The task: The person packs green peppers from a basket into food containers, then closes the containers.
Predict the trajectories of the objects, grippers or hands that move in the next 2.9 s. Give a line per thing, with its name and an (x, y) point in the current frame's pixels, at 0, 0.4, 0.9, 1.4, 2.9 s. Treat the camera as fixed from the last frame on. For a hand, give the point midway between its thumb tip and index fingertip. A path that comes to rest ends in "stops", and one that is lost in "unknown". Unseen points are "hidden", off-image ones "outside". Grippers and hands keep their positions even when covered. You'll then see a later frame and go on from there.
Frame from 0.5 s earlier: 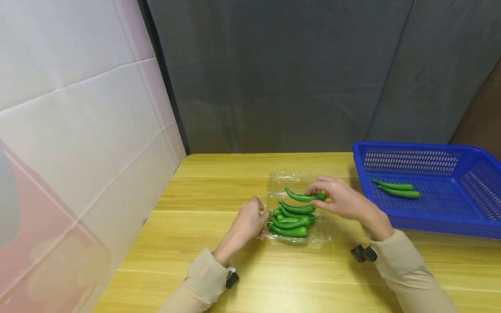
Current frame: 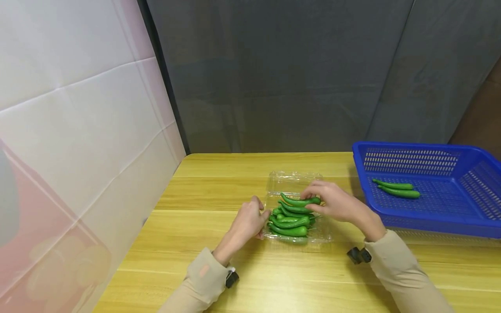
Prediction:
curved green pepper: (298, 203) (295, 209) (293, 211) stops
right hand: (292, 203) (287, 208) (285, 211) (284, 213) (296, 196)

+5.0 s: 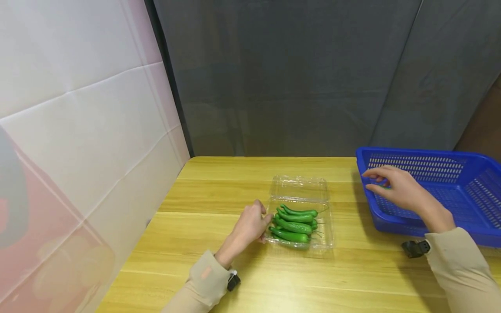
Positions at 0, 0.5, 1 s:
right hand: (352, 182) (360, 183) (370, 185)

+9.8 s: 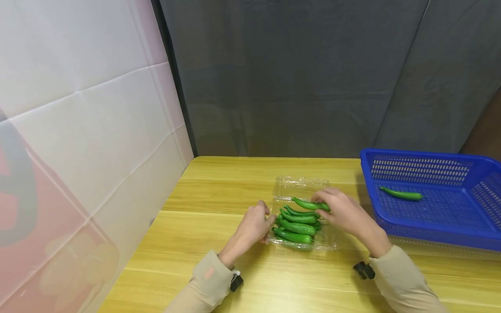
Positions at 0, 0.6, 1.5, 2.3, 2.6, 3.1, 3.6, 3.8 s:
green pepper: (310, 205) (302, 210) stops
right hand: (302, 207) (295, 211) (293, 208) (307, 191) (317, 186) (332, 178) (344, 173) unknown

